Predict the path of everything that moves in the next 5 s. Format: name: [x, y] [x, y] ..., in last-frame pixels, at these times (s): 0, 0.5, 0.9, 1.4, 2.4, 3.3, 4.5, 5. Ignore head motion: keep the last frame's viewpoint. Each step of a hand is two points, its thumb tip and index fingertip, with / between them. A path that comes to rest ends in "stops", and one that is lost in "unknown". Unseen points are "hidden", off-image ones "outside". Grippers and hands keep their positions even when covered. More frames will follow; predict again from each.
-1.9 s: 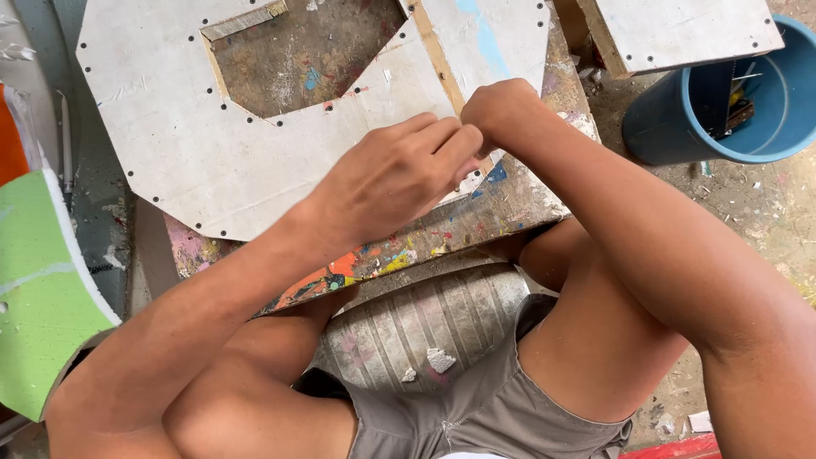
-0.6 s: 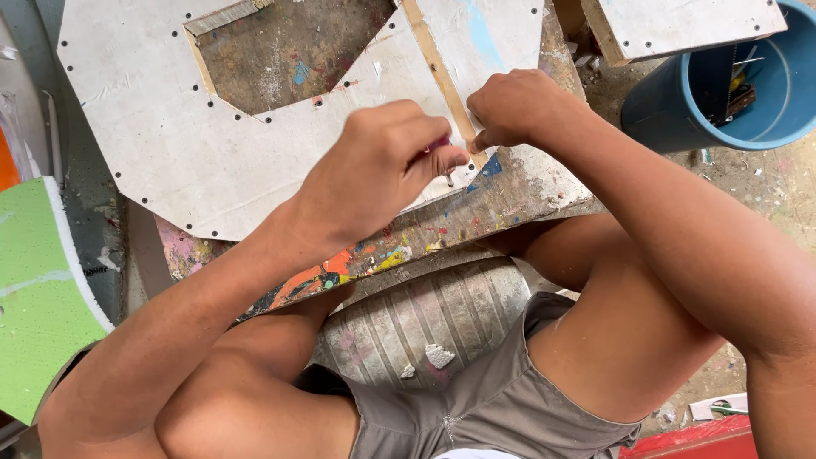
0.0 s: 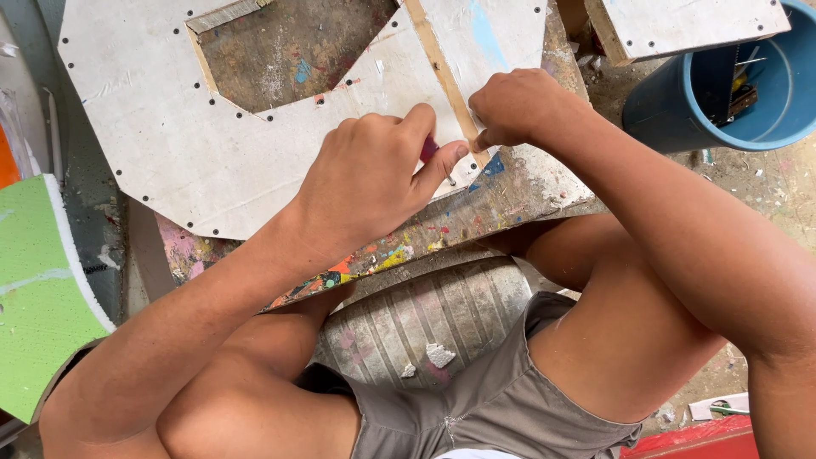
red-handled screwdriver: [431, 153] [451, 174] [441, 154] [439, 152] [443, 151] [452, 177] [454, 153] [447, 148]
left hand: [459, 149]/[412, 150] [466, 162]/[436, 139] [397, 170]/[448, 165] [463, 159]/[427, 154] [465, 163]/[435, 153] [469, 152]/[423, 150] [465, 163]/[425, 158] [463, 154]/[424, 143]

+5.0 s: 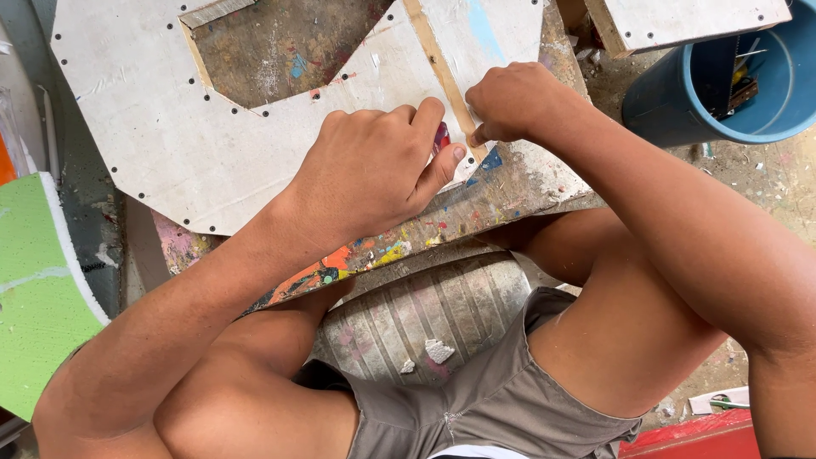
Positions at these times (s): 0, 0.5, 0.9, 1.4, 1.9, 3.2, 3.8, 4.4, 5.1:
red-handled screwdriver: [441, 140] [438, 151] [438, 151] [438, 151] [433, 164] [459, 160] [455, 154] [455, 146] [462, 153]
left hand: [457, 146]/[419, 135] [439, 100]/[410, 70] [329, 141]/[321, 95] [318, 131]/[280, 101] stops
right hand: [471, 144]/[489, 111] [470, 145]/[493, 111] [465, 136]/[416, 121] [392, 167]/[402, 201] [393, 44]/[441, 138] [449, 177]/[470, 145] [441, 157]/[494, 139] [447, 141]/[483, 125] [463, 161]/[483, 140]

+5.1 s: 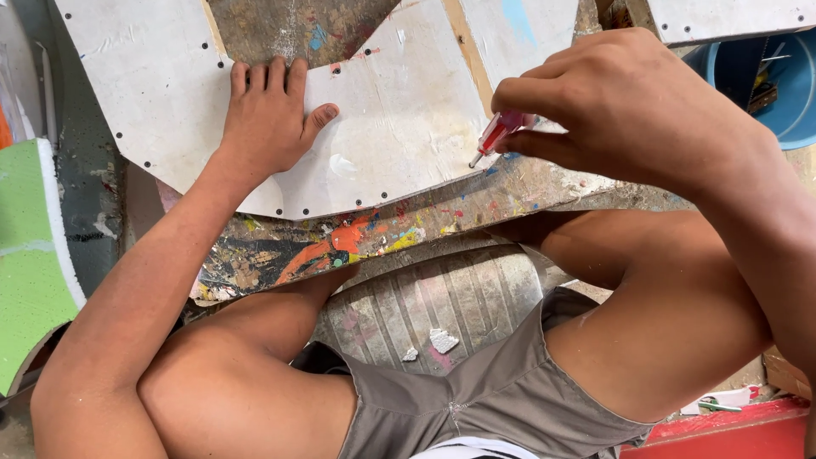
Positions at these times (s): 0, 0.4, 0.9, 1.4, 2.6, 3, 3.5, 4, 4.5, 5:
red-handled screwdriver: [498, 131] [503, 127] [484, 144] [504, 132] [501, 133] [499, 137] [505, 136] [507, 133] [499, 135] [501, 129]
right hand: [499, 140]/[522, 119] [486, 124]/[554, 116] [494, 145]/[491, 131] [487, 134]/[544, 124] [494, 124]/[528, 101] [520, 124]/[562, 133] [493, 133]/[560, 132] [485, 136]/[554, 135] [485, 138]/[532, 126] [487, 128]/[551, 144]

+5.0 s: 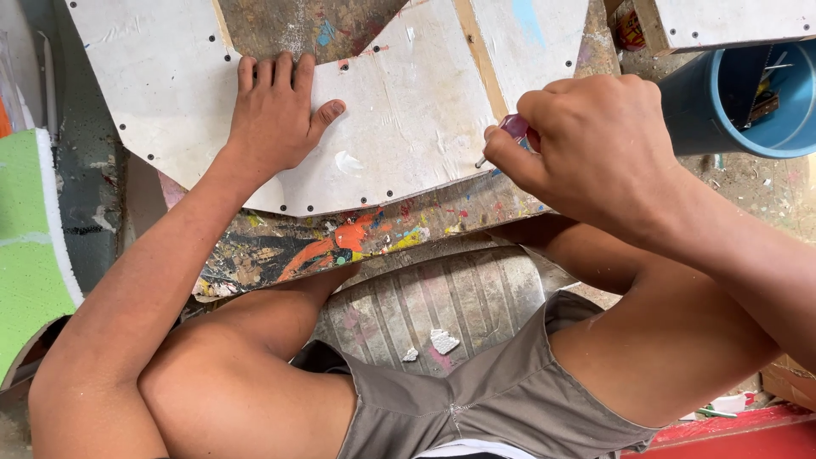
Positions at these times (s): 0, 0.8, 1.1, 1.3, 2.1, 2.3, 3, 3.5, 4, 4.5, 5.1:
red-handled screwdriver: [511, 129] [506, 142] [504, 149] [509, 143] [477, 177] [532, 128] [524, 129] [526, 123] [524, 127] [513, 143] [517, 130]
right hand: [498, 127]/[562, 145] [544, 103]/[571, 137] [498, 146]/[563, 143] [513, 133]/[566, 132] [487, 144]/[551, 167] [509, 130]/[577, 141] [526, 106]/[598, 126] [533, 96]/[605, 115] [529, 104]/[591, 117] [494, 144]/[544, 138] [493, 141]/[550, 137]

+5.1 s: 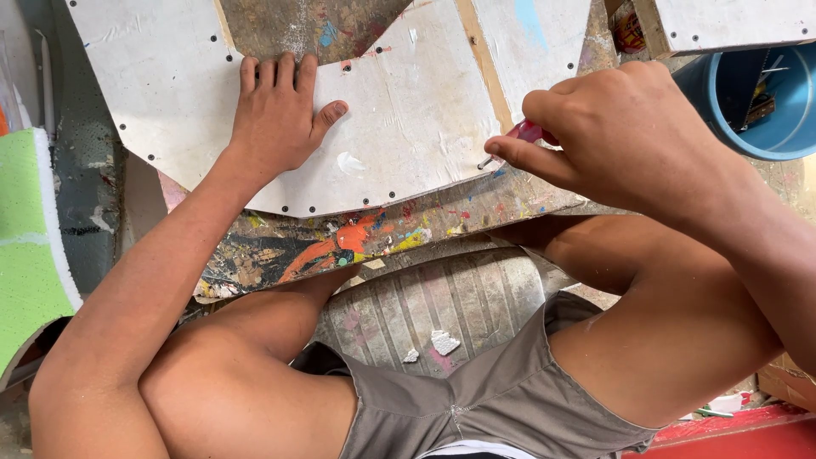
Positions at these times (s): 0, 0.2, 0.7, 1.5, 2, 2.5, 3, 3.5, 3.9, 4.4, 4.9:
red-handled screwdriver: [523, 134] [518, 146] [514, 131] [514, 140] [483, 157] [483, 153] [499, 124] [480, 151] [479, 156] [486, 155] [507, 135]
right hand: [499, 145]/[555, 141] [500, 155]/[552, 140] [494, 129]/[558, 151] [468, 182]/[516, 197] [480, 142]/[533, 129] [501, 83]/[516, 143] [506, 107]/[454, 106] [478, 96]/[521, 124] [500, 98]/[514, 148] [537, 96]/[532, 146] [493, 123]/[501, 150]

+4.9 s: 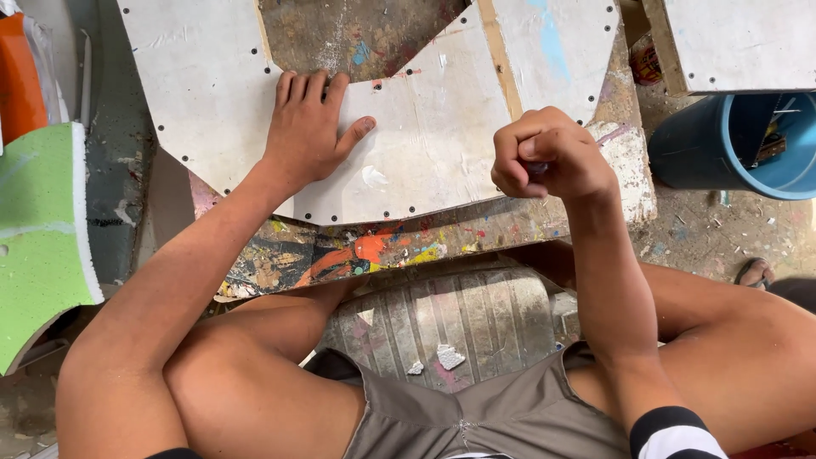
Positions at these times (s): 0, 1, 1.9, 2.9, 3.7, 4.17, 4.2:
red-handled screwdriver: [534, 168] [506, 181] [510, 184] [508, 186] [570, 119] stops
white polygonal wooden frame with central cutout: [377, 102] [377, 102] [377, 102] [338, 132] stops
left hand: [372, 120]/[343, 84] [372, 118]/[344, 79] [373, 118]/[338, 84] [333, 157]/[296, 117] [331, 158]/[300, 116] stops
right hand: [522, 156]/[528, 182] [509, 141]/[534, 177] [523, 135]/[540, 184] [499, 135]/[530, 164] [559, 45]/[598, 83] [564, 41]/[597, 75] [565, 42]/[598, 76]

